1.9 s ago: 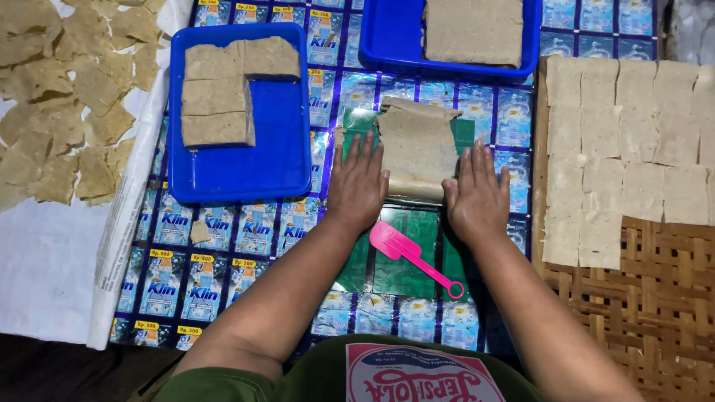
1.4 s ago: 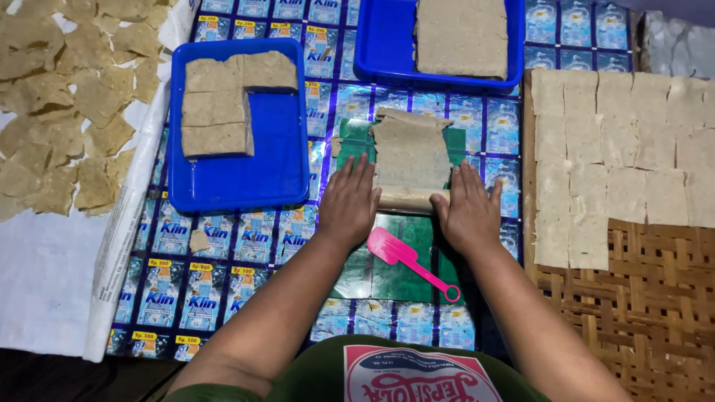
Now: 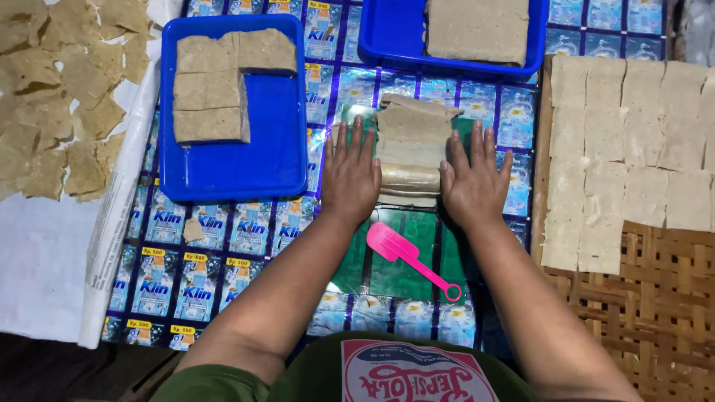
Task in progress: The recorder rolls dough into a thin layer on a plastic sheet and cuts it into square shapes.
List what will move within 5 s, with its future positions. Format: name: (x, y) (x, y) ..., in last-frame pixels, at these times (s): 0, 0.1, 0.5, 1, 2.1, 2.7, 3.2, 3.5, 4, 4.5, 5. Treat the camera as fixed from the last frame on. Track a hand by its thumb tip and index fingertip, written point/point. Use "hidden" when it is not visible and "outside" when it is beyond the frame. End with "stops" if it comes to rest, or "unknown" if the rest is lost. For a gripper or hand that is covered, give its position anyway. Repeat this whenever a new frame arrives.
wooden rolling pin: (410, 180) (411, 188) (416, 222) (415, 176) (425, 192) (360, 165) (360, 164) (360, 162) (359, 162) (356, 162) (352, 166)
pink plastic spatula: (409, 257) (409, 257) (409, 257) (409, 257) (404, 268) (464, 235) (458, 224) (459, 211) (465, 178) (426, 214) (409, 225)
left hand: (376, 162)/(371, 129) (378, 179)/(373, 149) (379, 245)/(373, 209) (390, 152)/(382, 122) (383, 205)/(379, 179) (358, 225)/(363, 202) (359, 222)/(366, 204) (358, 222)/(367, 203) (359, 221)/(366, 203) (355, 224)/(363, 204) (354, 227)/(359, 206)
right hand: (442, 163)/(454, 132) (443, 180)/(461, 147) (437, 248)/(466, 212) (440, 165)/(460, 127) (405, 295)/(409, 283) (457, 249)/(469, 249) (451, 239)/(461, 236) (450, 223)/(462, 219) (457, 186)/(468, 182) (411, 223)/(422, 220) (390, 239)/(400, 235)

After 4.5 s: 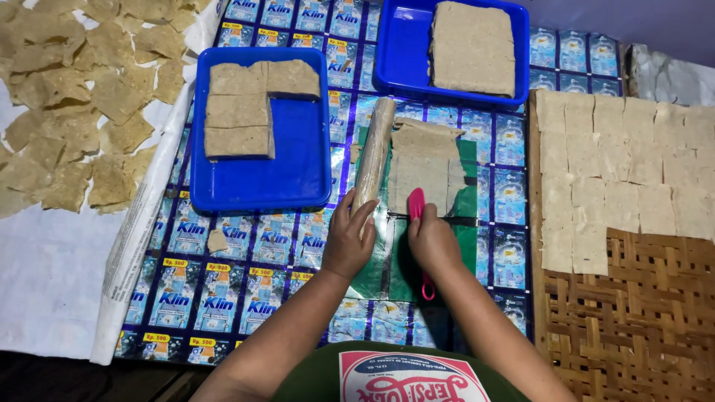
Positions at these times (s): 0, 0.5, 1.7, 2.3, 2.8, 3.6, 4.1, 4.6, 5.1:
pink plastic spatula: (419, 223) (401, 235) (435, 185) (510, 185) (487, 178) (432, 173) (483, 214) (450, 211) (469, 224)
right hand: (416, 222)/(425, 220) (398, 237)/(405, 235) (434, 188)/(440, 185) (507, 187)/(505, 188) (484, 179)/(486, 183) (428, 178)/(429, 176) (482, 218)/(484, 217) (452, 217)/(449, 213) (469, 232)/(461, 206)

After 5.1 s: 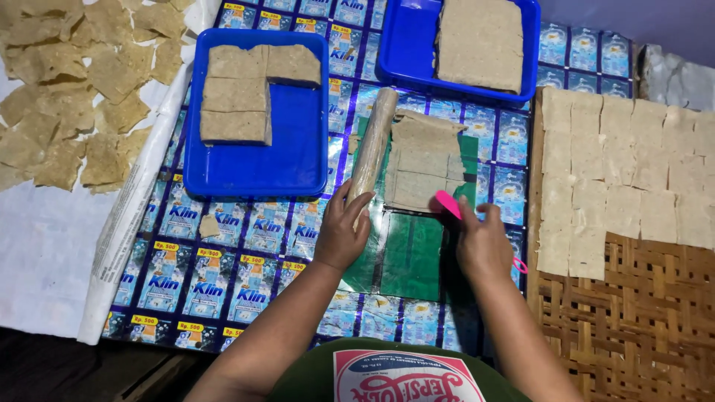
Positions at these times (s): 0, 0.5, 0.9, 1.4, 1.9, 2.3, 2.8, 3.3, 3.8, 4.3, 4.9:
pink plastic spatula: (467, 221) (477, 214) (493, 196) (459, 244) (456, 238) (480, 229) (483, 205) (475, 232) (474, 220) stops
thin cut dough square: (420, 190) (420, 190) (420, 190) (420, 190) (420, 190) (420, 190) (432, 192) (422, 203) (467, 219) (579, 264) (610, 243)
left hand: (365, 212)/(375, 194) (365, 211)/(375, 194) (366, 213)/(377, 194) (366, 214)/(376, 196) (369, 217)/(377, 198) (394, 216)/(398, 198) (435, 190)/(431, 187) (411, 163)/(407, 160) (441, 195)/(435, 191) (507, 275)/(495, 280) (503, 283)/(504, 283)
right hand: (466, 229)/(460, 202) (470, 215)/(463, 201) (494, 190)/(490, 196) (458, 238)/(456, 243) (459, 246)/(461, 247) (476, 234)/(465, 222) (473, 205)/(475, 204) (443, 215)/(440, 200) (510, 216)/(486, 205) (601, 266)/(592, 251) (618, 259)/(630, 258)

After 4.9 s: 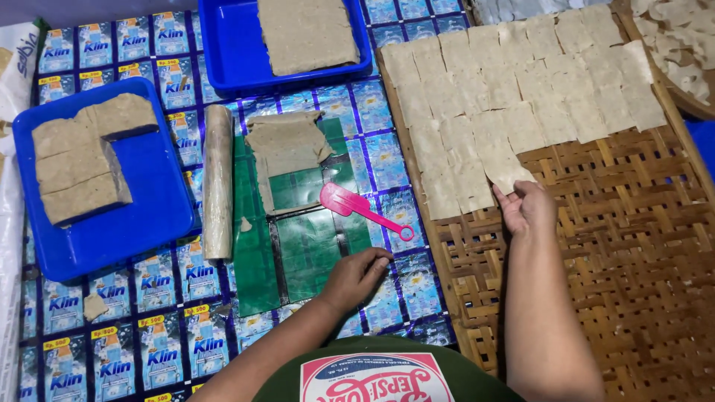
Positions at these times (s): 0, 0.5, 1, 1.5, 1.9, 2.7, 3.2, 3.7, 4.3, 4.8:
pink plastic spatula: (360, 208) (360, 208) (360, 208) (360, 208) (351, 204) (311, 159) (346, 183) (291, 199) (307, 161) (309, 168)
thin cut dough square: (508, 174) (510, 181) (505, 179) (492, 190) stops
left hand: (384, 261)/(390, 259) (383, 262)/(389, 260) (381, 263)/(388, 262) (366, 273)/(371, 268) (280, 258)/(276, 241) (278, 254)/(253, 226) (276, 254)/(251, 227) (275, 253)/(254, 234) (268, 251)/(254, 233) (212, 202)/(187, 177)
right hand: (521, 186)/(532, 181) (522, 192)/(533, 189) (523, 188)/(529, 180) (431, 209)/(428, 202) (364, 221)/(360, 203) (317, 183)/(318, 168) (345, 184)/(332, 185) (306, 208)/(283, 199) (312, 173)/(313, 165) (329, 193)/(314, 162)

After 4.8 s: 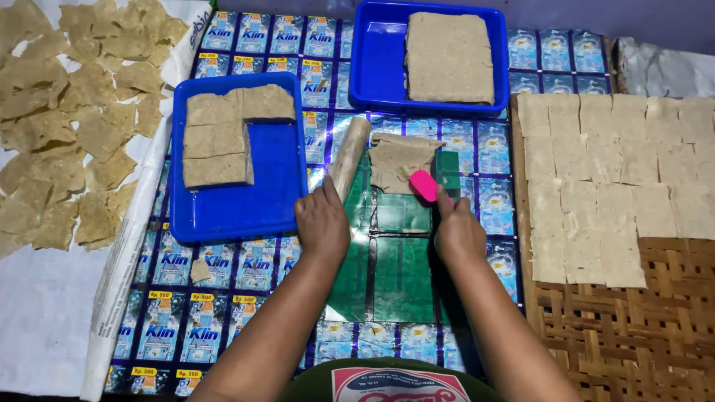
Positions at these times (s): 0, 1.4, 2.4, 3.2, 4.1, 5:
wooden rolling pin: (338, 180) (411, 157) (405, 189) (404, 228) (404, 177) (408, 228)
pink plastic spatula: (433, 194) (419, 280) (419, 280) (419, 280) (419, 280) (492, 244)
left hand: (337, 204)/(326, 177) (380, 137)/(374, 134) (376, 174)/(371, 147) (369, 250)/(371, 216) (372, 144)/(360, 116) (387, 234)/(382, 211)
right hand: (450, 223)/(441, 190) (441, 142)/(448, 147) (434, 177)/(445, 152) (435, 256)/(447, 221) (425, 141)/(444, 106) (497, 262)/(502, 260)

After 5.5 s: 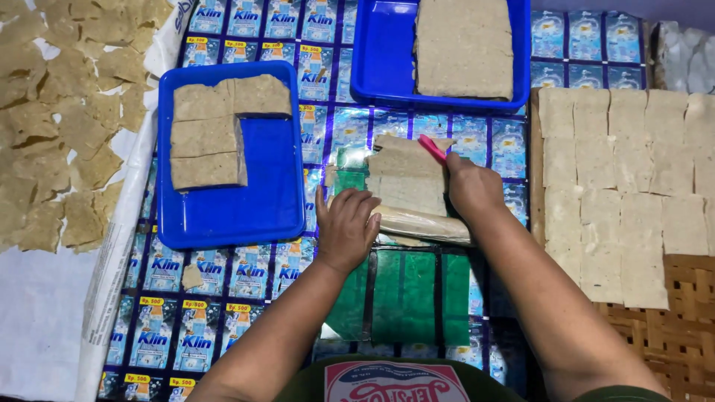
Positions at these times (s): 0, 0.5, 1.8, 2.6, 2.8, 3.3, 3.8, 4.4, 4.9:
wooden rolling pin: (404, 222) (414, 223) (382, 334) (406, 231) (407, 212) (402, 234) (408, 210) (401, 203) (401, 239)
pink plastic spatula: (442, 157) (474, 130) (427, 296) (402, 288) stops
left hand: (379, 214)/(380, 201) (387, 215)/(380, 199) (332, 317)/(322, 303) (385, 231)/(380, 200) (380, 185)/(374, 160) (369, 235)/(363, 208) (376, 188)/(366, 160) (362, 182)/(355, 154) (360, 248)/(358, 218)
right hand: (453, 169)/(453, 167) (455, 142)/(468, 142) (433, 287)/(430, 288) (441, 221)/(451, 192) (439, 183)/(443, 156) (440, 216)/(445, 186) (438, 179)/(453, 151) (433, 170)/(444, 146) (436, 236)/(457, 203)

